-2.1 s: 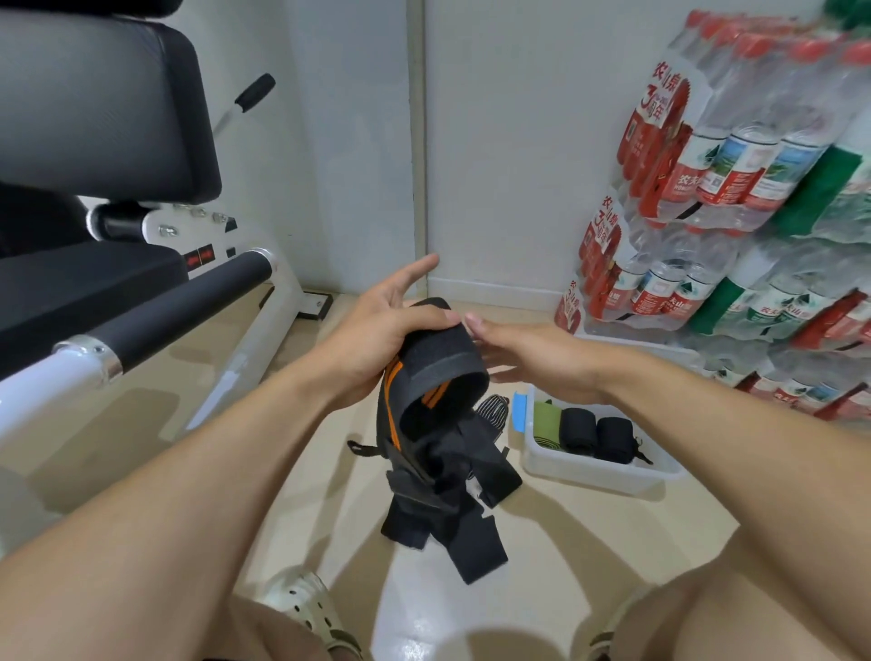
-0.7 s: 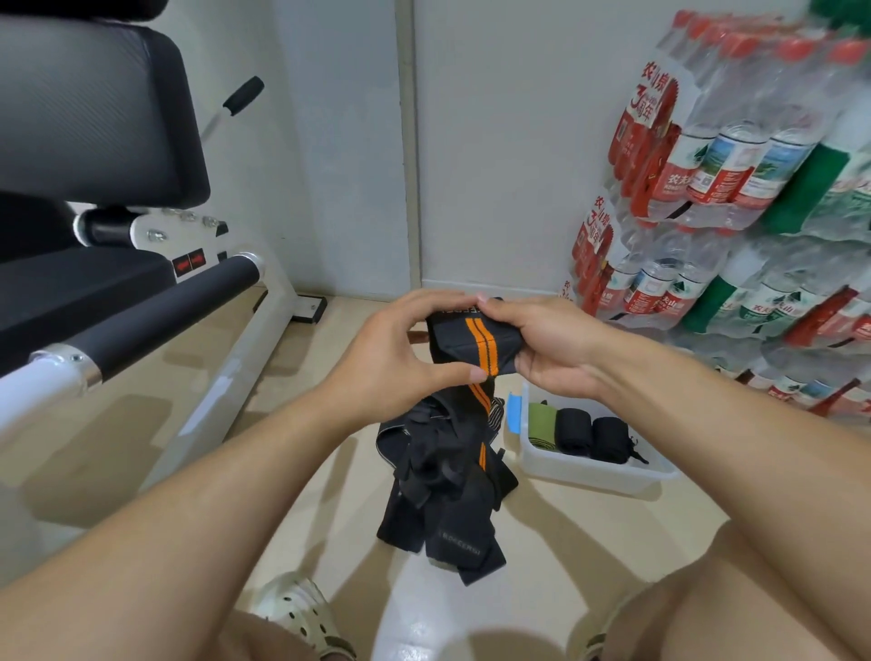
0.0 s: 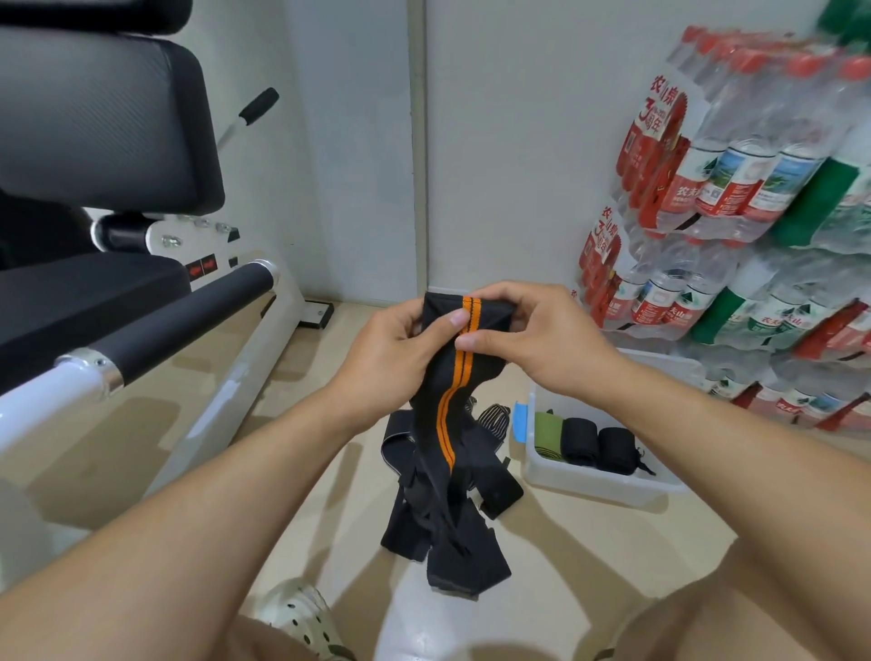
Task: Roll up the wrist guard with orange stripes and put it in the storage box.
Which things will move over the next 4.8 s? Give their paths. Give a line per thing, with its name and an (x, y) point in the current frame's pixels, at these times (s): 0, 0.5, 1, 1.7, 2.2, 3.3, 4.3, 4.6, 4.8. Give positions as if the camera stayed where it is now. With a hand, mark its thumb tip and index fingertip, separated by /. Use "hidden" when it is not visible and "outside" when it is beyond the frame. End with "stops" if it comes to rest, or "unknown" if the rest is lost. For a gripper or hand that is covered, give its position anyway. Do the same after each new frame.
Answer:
left hand: (458, 313)/(471, 314) (452, 307)/(461, 311) (460, 327)/(453, 302) (443, 315)/(438, 291) (460, 309)/(467, 303) (439, 320)/(434, 298) (453, 312)/(476, 320) (457, 332)/(452, 305) (461, 344)/(453, 307)
right hand: (460, 342)/(461, 309) (462, 329)/(453, 292) (471, 332)/(465, 298) (475, 320)/(461, 282) (477, 315)/(473, 286) (464, 318)/(455, 292) (476, 340)/(472, 305) (483, 311)/(469, 292) (481, 325)/(463, 316)

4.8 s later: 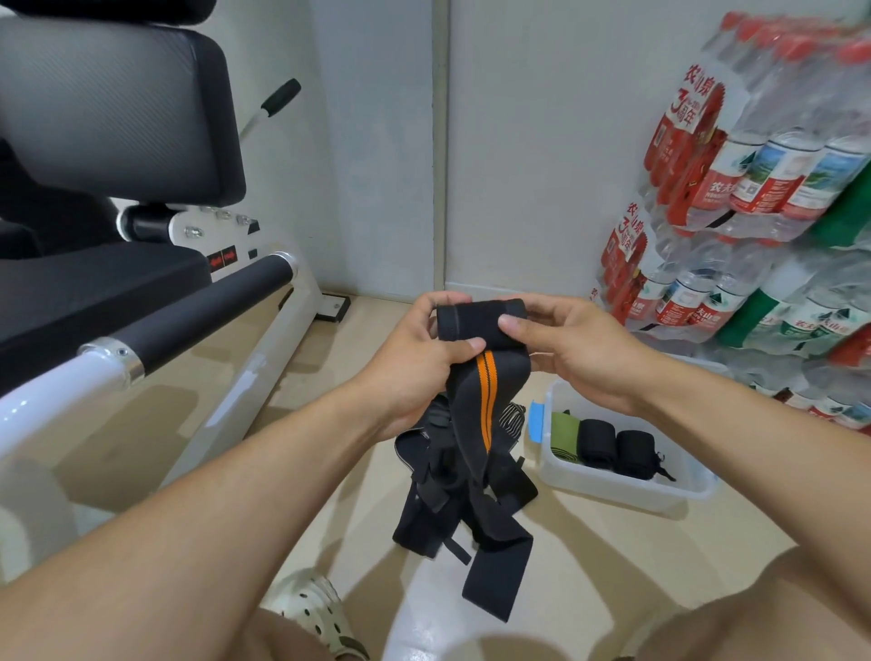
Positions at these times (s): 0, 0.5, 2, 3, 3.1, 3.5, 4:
black wrist guard with orange stripes: (483, 343) (487, 340) (483, 344) (469, 340) (468, 340) (466, 343) (467, 335)
left hand: (481, 341)/(473, 303) (473, 297)/(492, 319) (485, 303)/(505, 319) (470, 308)/(461, 297) (467, 298)/(473, 308) (472, 299)/(483, 334) (480, 326)/(466, 312)
right hand: (502, 323)/(484, 313) (504, 336)/(498, 300) (497, 339)/(493, 300) (495, 336)/(478, 295) (495, 335)/(478, 297) (490, 344)/(473, 307) (492, 327)/(476, 295)

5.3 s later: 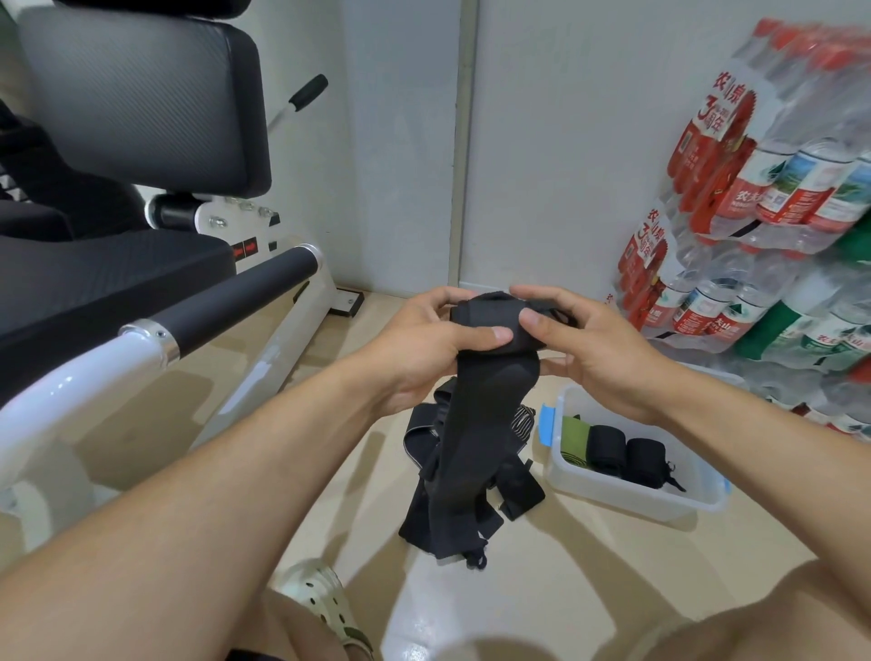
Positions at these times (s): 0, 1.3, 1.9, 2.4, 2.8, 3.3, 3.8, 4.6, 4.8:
left hand: (505, 338)/(492, 308) (505, 330)/(494, 306) (499, 361)/(492, 296) (499, 313)/(490, 300) (504, 329)/(495, 290) (501, 299)/(500, 305) (496, 324)/(487, 301) (500, 327)/(475, 289) (501, 332)/(480, 285)
right hand: (527, 320)/(508, 291) (515, 346)/(512, 276) (517, 331)/(503, 299) (508, 348)/(511, 291) (534, 311)/(514, 283) (522, 331)/(523, 283) (526, 321)/(512, 282) (498, 322)/(504, 285) (508, 337)/(500, 295)

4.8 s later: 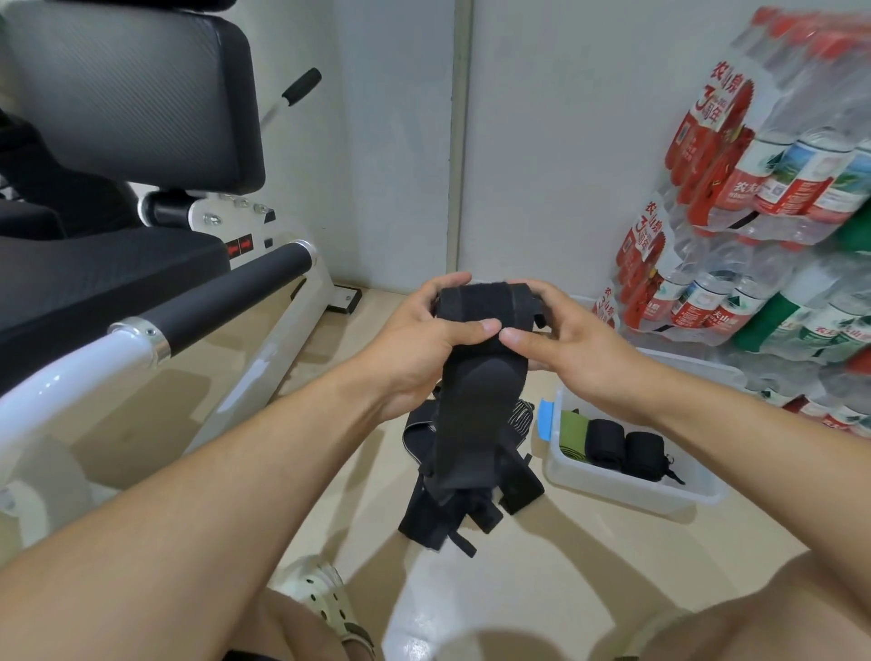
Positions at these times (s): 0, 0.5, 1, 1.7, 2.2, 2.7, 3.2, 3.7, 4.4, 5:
black wrist guard with orange stripes: (487, 323) (487, 328) (488, 325) (482, 321) (499, 321) (496, 322) (495, 311) (500, 318) (521, 316) (608, 337)
left hand: (497, 327)/(476, 280) (495, 311)/(495, 312) (500, 309)/(496, 306) (487, 318)/(468, 289) (498, 348)/(482, 283) (482, 283)/(499, 304) (488, 322)/(475, 287) (496, 309)/(483, 282) (519, 332)/(497, 283) (638, 360)/(585, 327)
right hand: (504, 331)/(496, 289) (507, 348)/(504, 281) (513, 325)/(510, 282) (521, 307)/(506, 282) (521, 325)/(508, 292) (504, 353)/(516, 281) (527, 300)/(503, 298) (519, 340)/(517, 283) (533, 335)/(526, 294) (622, 334)/(609, 336)

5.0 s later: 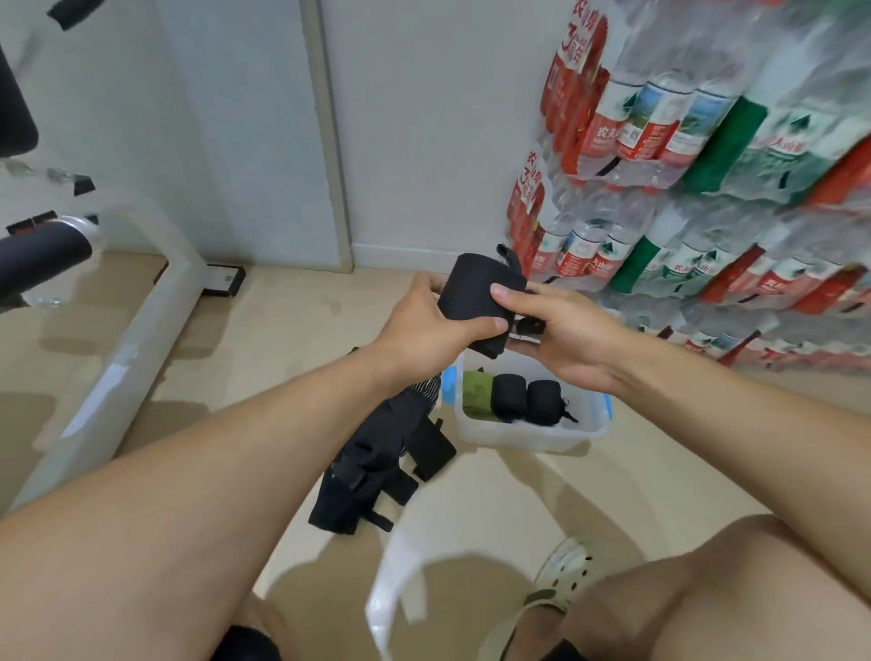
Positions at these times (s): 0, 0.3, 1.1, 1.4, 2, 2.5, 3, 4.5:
black wrist guard with orange stripes: (480, 300) (487, 305) (465, 328) (455, 329) (460, 349) (524, 384) (489, 453) (468, 512)
left hand: (508, 322)/(460, 292) (507, 326)/(467, 293) (475, 385)/(452, 280) (465, 390)/(442, 295) (437, 416)/(429, 296) (439, 426)/(422, 352) (471, 409)/(474, 347) (483, 393)/(488, 369)
right hand: (492, 296)/(482, 298) (498, 302)/(490, 303) (457, 326)/(457, 315) (450, 322)/(445, 329) (449, 347)/(459, 337) (513, 402)/(527, 351) (473, 457)/(501, 423) (511, 407)/(506, 394)

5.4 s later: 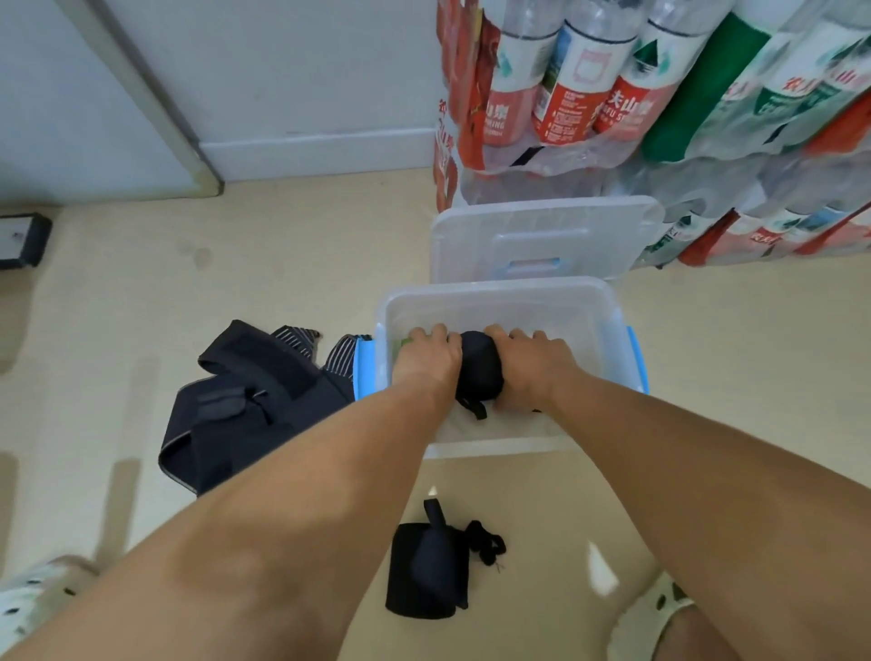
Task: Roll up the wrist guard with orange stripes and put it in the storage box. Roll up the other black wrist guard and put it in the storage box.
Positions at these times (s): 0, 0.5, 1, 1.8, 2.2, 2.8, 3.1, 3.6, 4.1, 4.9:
black wrist guard with yellow lettering: hidden hidden hidden (222, 487) (158, 474) outside hidden hidden outside outside
black strap with white logo: hidden hidden hidden hidden (267, 483) (27, 490) hidden outside outside outside
rolled green wrap: (422, 357) hidden hidden (397, 414) stops
rolled black wrap: (478, 365) (486, 350) (480, 376) (472, 385) stops
left hand: (439, 379)/(446, 336) (439, 363)/(445, 322) (436, 379)/(440, 343) (224, 420)/(260, 361) (91, 509)/(118, 438) outside unknown
right hand: (488, 396)/(489, 333) (497, 373)/(497, 319) (486, 403)/(490, 344) (379, 335)/(341, 294) (280, 526)/(235, 484) outside unknown

